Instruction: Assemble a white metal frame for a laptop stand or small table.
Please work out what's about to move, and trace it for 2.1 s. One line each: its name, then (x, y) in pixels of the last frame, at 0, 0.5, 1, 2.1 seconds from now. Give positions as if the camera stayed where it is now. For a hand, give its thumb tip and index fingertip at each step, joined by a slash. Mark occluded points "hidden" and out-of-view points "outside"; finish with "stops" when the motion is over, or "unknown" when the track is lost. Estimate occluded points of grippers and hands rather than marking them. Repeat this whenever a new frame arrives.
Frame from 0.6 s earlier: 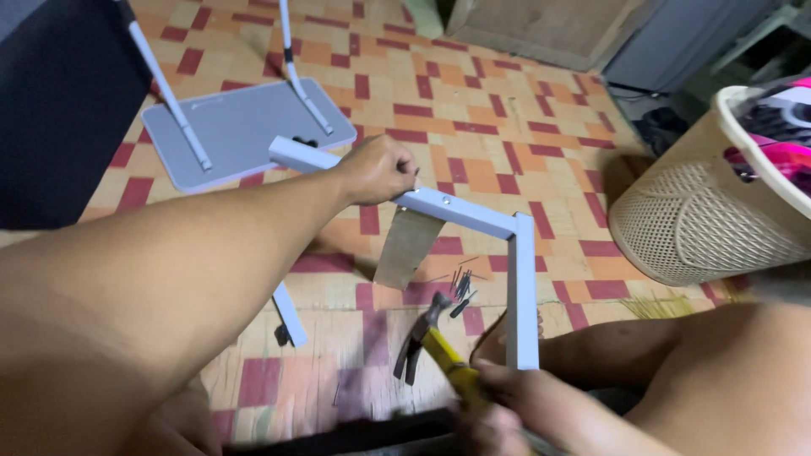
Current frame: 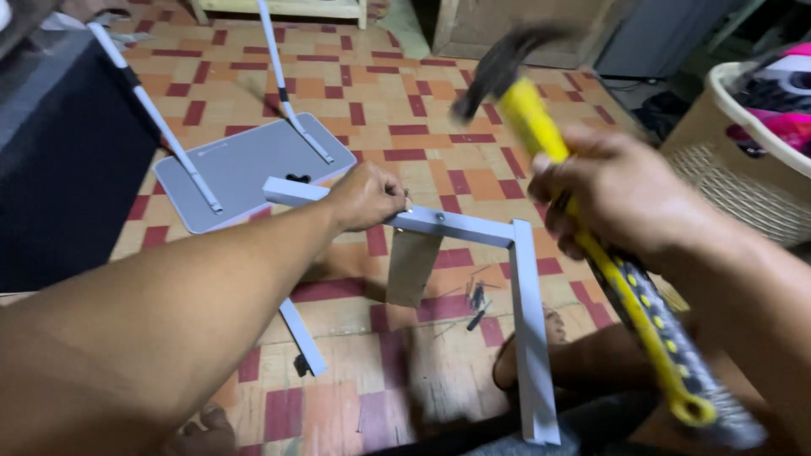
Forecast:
yellow and black claw hammer: (596, 241) (529, 286) (538, 250) (546, 312)
right hand: (537, 169)/(527, 170) (478, 241)/(482, 233) (481, 201)/(480, 202) (481, 256)/(485, 229)

